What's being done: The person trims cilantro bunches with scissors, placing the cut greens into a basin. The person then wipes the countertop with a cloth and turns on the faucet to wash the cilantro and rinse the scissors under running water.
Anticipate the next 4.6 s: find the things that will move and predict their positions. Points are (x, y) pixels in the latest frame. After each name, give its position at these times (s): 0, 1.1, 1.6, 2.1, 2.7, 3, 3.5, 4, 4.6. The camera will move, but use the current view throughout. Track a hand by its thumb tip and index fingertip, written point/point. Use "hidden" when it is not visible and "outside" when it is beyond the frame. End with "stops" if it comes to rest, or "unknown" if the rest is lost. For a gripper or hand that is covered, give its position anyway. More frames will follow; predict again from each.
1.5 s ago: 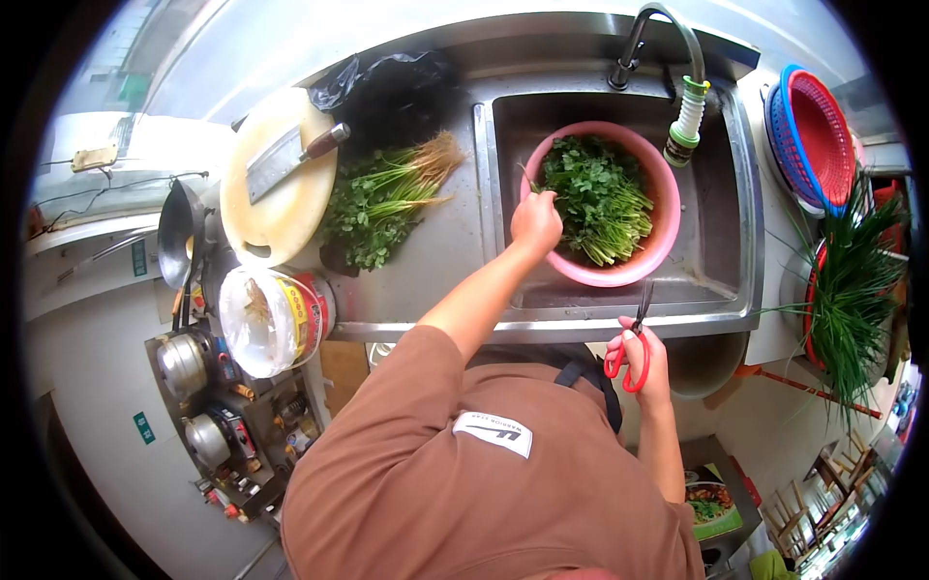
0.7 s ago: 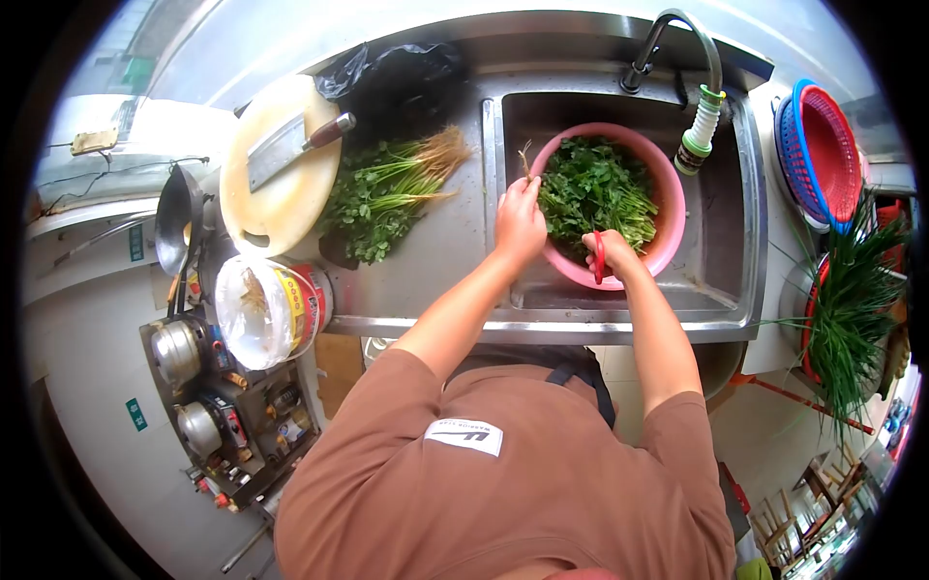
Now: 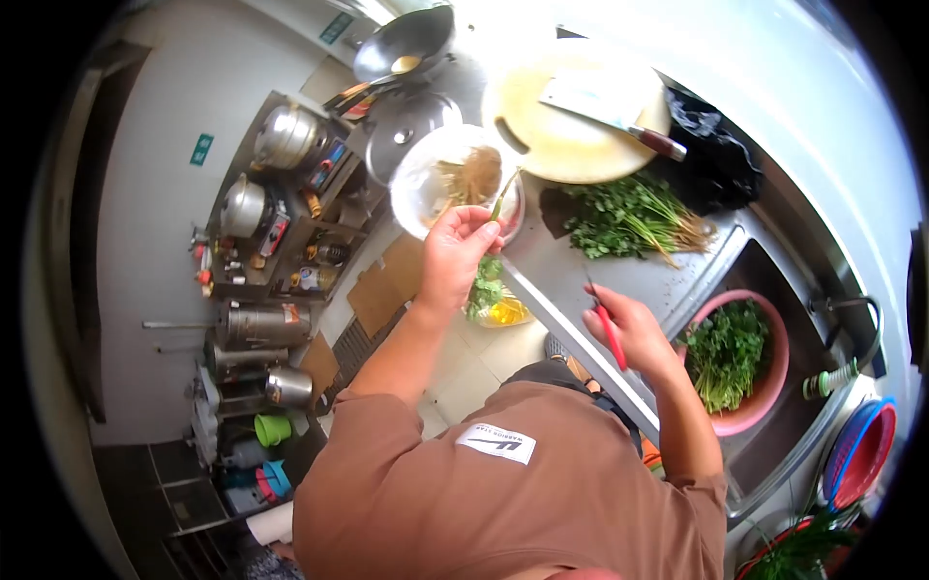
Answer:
red-handled scissors: (605, 322) (678, 431) (688, 456) (684, 432) (676, 424) (676, 420) (670, 409) (608, 238) (484, 155)
single cilantro sprig: (488, 254) (647, 336) hidden hidden hidden hidden hidden hidden hidden
cilantro bunch: hidden hidden hidden (668, 210) (658, 221) (654, 212) (632, 198) (536, 249) (397, 249)
left hand: (493, 225)/(487, 214) (661, 376)/(678, 379) (668, 268)/(676, 267) (652, 238)/(660, 234) (651, 222)/(660, 205) (636, 220)/(643, 208) (639, 208)/(637, 195) (558, 225)/(557, 209) (405, 232)/(415, 216)
right hand: (589, 315)/(592, 287) (677, 419)/(673, 410) (691, 446)/(687, 436) (683, 421)/(682, 411) (677, 413)/(675, 405) (676, 408)/(674, 399) (666, 400)/(665, 391) (585, 239)/(616, 193) (460, 161)/(467, 140)

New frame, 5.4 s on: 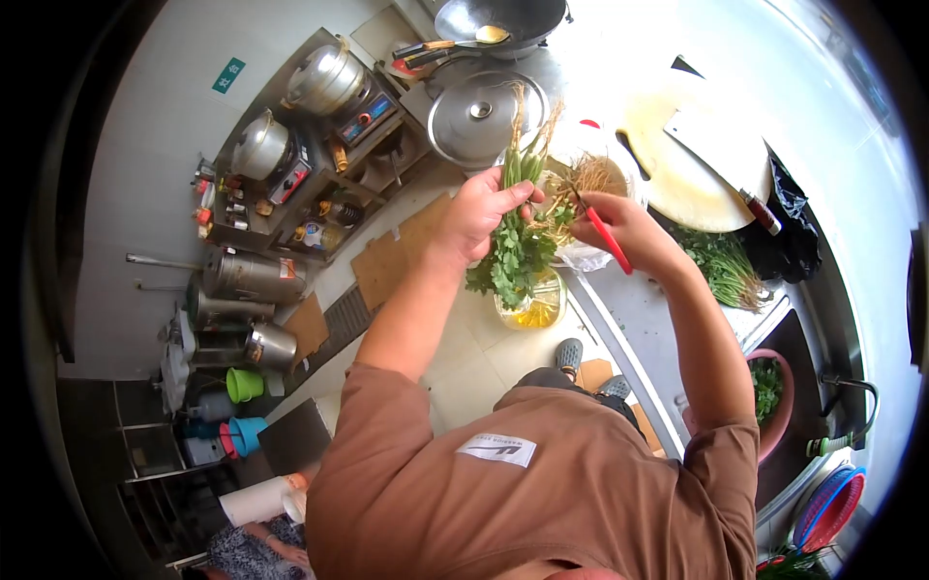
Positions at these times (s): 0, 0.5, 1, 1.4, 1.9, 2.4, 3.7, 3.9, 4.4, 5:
red-handled scissors: (598, 225) (592, 219) (600, 226) (701, 363) (704, 525) (685, 523) (710, 468) (707, 476) (705, 470) (708, 459)
cilantro bunch: (515, 220) (523, 229) (508, 244) (606, 298) (775, 425) (729, 408) hidden hidden hidden hidden
left hand: (528, 184)/(535, 183) (550, 200)/(558, 202) (539, 205)/(538, 213) (643, 323)/(649, 308) (760, 464)/(767, 465) (725, 417)/(735, 414) (745, 280)/(751, 274) (728, 276)/(735, 267) (717, 291)/(719, 282) (741, 306)/(730, 292)
right hand: (577, 223)/(577, 211) (576, 223)/(583, 220) (578, 223)/(595, 240) (697, 359)/(682, 341) (712, 517)/(710, 507) (692, 514)/(691, 506) (714, 455)/(714, 447) (711, 465)/(712, 455) (710, 459)/(711, 451) (712, 446)/(711, 437)

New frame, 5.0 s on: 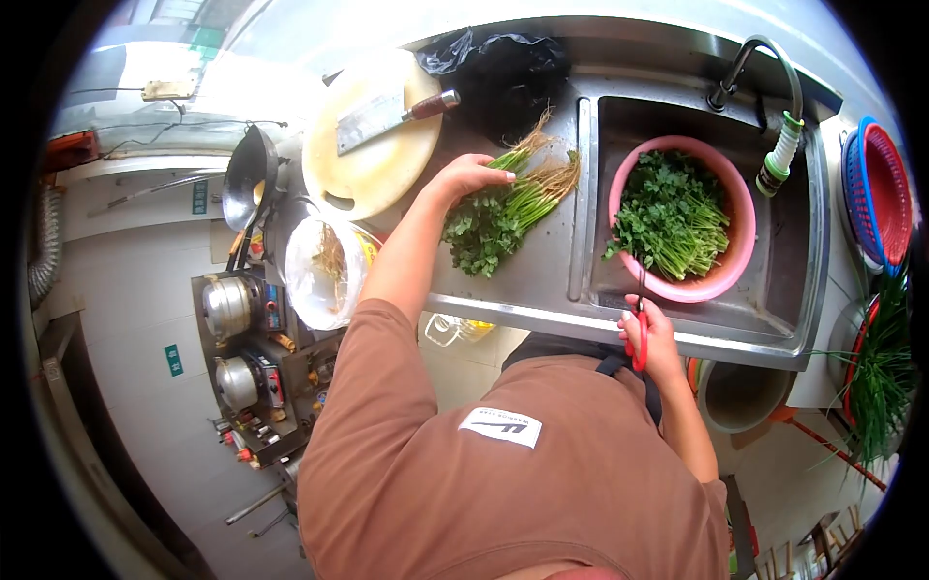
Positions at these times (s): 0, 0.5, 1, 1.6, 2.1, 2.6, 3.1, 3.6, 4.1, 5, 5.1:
red-handled scissors: (640, 323) (554, 236) (542, 221) (537, 217) (461, 270) (326, 321) (313, 313) (321, 303) (327, 303) stops
cilantro bunch: (498, 170) (487, 174) (479, 178) (450, 179) (302, 306) (286, 345) (284, 342) (285, 343) (297, 334) (286, 325) (288, 325)
left hand: (513, 179)/(505, 175) (507, 187)/(505, 177) (495, 194)/(495, 181) (469, 185)/(469, 177) (312, 284)/(322, 273) (289, 319)/(301, 310) (289, 313)/(300, 307) (291, 308)/(303, 305) (304, 302)/(311, 302) (299, 305)/(294, 302) (301, 306)/(296, 302)
right hand: (625, 312)/(627, 299) (532, 225)/(536, 235) (522, 214)/(533, 223) (514, 207)/(526, 223) (434, 276)/(440, 255) (306, 333)/(331, 326) (295, 323)/(319, 324) (302, 311)/(326, 313) (316, 312)/(338, 299) stops

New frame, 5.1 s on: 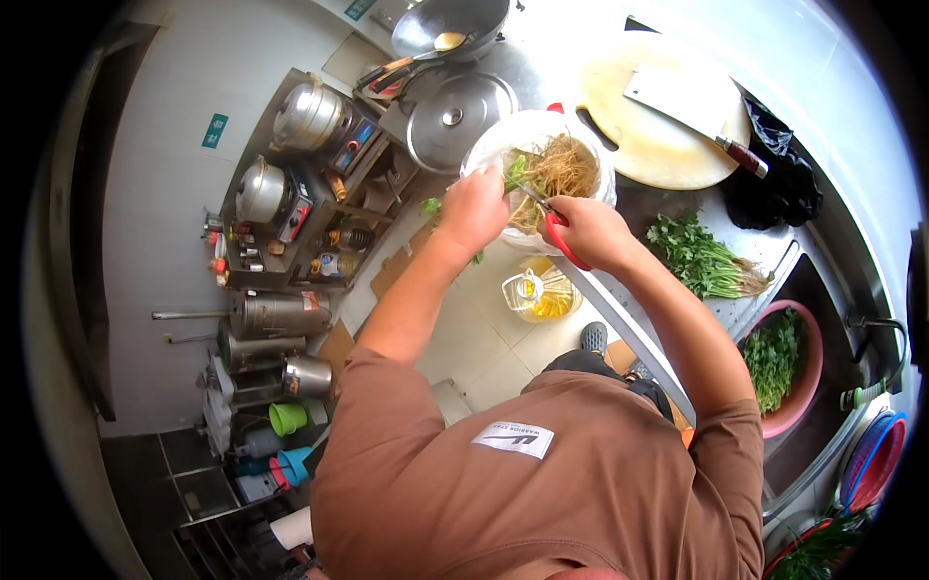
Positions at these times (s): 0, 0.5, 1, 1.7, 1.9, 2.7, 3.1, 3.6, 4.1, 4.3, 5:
red-handled scissors: (555, 223) (572, 234) (747, 428) (748, 457) (762, 434) (743, 430) (741, 426) (741, 425) (741, 424) (741, 423) (732, 350)
cilantro bunch: (483, 200) (464, 212) (747, 358) hidden hidden hidden hidden hidden hidden hidden hidden
cilantro bunch: hidden hidden hidden hidden hidden (708, 261) (707, 261) (703, 257) (707, 243) (706, 253) (697, 238)
left hand: (502, 191)/(497, 181) (480, 185)/(474, 174) (750, 367)/(773, 348) (738, 273)/(743, 263) (711, 262)/(714, 235) (715, 252)/(707, 247) (711, 259)/(711, 253) (705, 258)/(703, 250) (715, 256)/(706, 242) (714, 261)/(706, 245) (712, 248)/(708, 239)
right hand: (549, 224)/(557, 223) (551, 225)/(558, 250) (750, 415)/(740, 406) (754, 446)/(748, 437) (766, 422)/(759, 414) (747, 417)/(740, 411) stops

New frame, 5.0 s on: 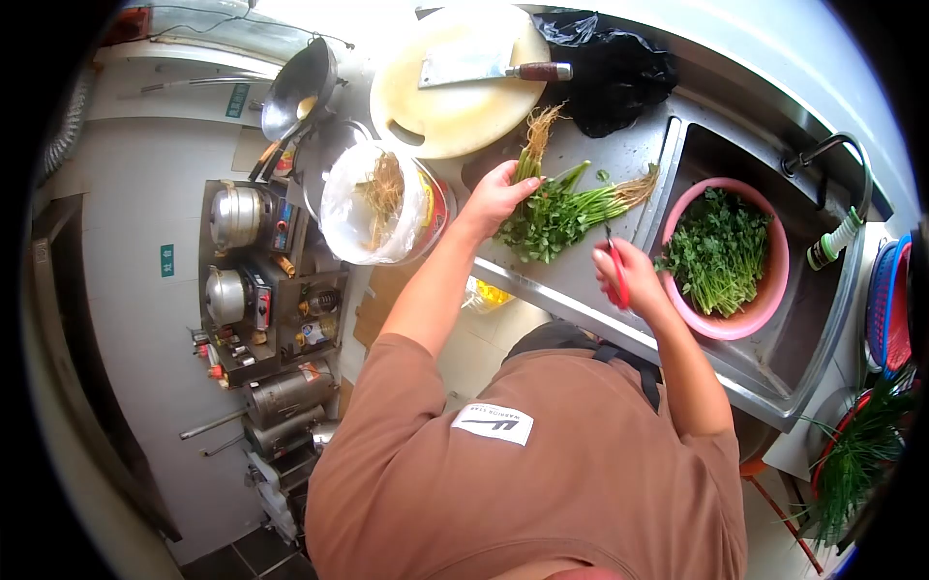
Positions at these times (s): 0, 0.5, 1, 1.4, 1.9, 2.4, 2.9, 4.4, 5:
red-handled scissors: (615, 267) (526, 231) (387, 235) (379, 229) (370, 233) (411, 248) (710, 390) (627, 288) (380, 232)
cilantro bunch: (524, 177) (437, 224) (345, 249) (342, 257) (342, 262) (326, 269) (699, 260) hidden hidden
cilantro bunch: (584, 210) (584, 210) (584, 210) (584, 210) (584, 210) (584, 210) (584, 210) (498, 206) (320, 261)
left hand: (538, 179)/(539, 171) (440, 201)/(440, 193) (343, 225)/(346, 218) (337, 222)/(342, 221) (347, 227)/(355, 226) (324, 244)/(326, 224) (723, 301)/(744, 300) (515, 201)/(513, 184) (337, 249)/(339, 233)
right hand: (594, 252)/(594, 253) (499, 233)/(507, 220) (363, 246)/(392, 242) (358, 233)/(384, 239) (343, 240)/(375, 231) (390, 251)/(407, 263) (709, 375)/(704, 365) (609, 288)/(613, 266) (361, 242)/(392, 244)

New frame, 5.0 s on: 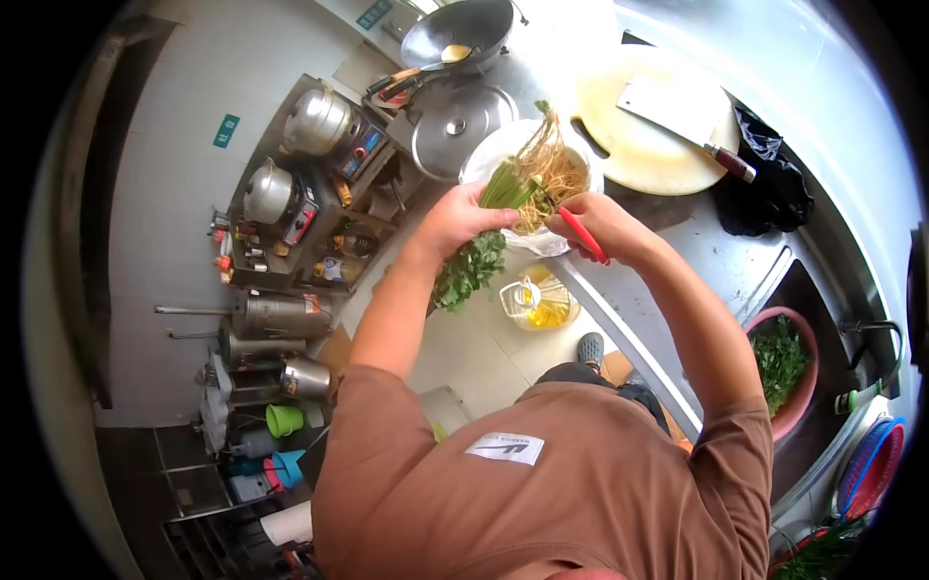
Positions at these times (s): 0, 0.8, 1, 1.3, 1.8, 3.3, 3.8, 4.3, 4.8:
red-handled scissors: (572, 225) (538, 225) (536, 220) (537, 214) (551, 219) (686, 380) (724, 508) (738, 433) (566, 378)
cilantro bunch: (491, 217) (485, 217) (487, 219) (486, 217) (474, 216) (673, 303) (741, 381) hidden hidden
left hand: (520, 216)/(522, 201) (510, 201)/(512, 186) (511, 206)/(513, 192) (508, 203)/(511, 191) (496, 203)/(502, 186) (684, 323)/(702, 301) (727, 408)/(753, 391) (703, 355)/(713, 347) (561, 356)/(582, 360)
right hand: (552, 223)/(572, 241) (515, 216)/(535, 228) (510, 212)/(529, 220) (514, 209)/(537, 224) (524, 205)/(538, 227) (685, 369)/(664, 370) (736, 500)/(729, 487) (739, 415)/(734, 412) (564, 398)/(561, 346)

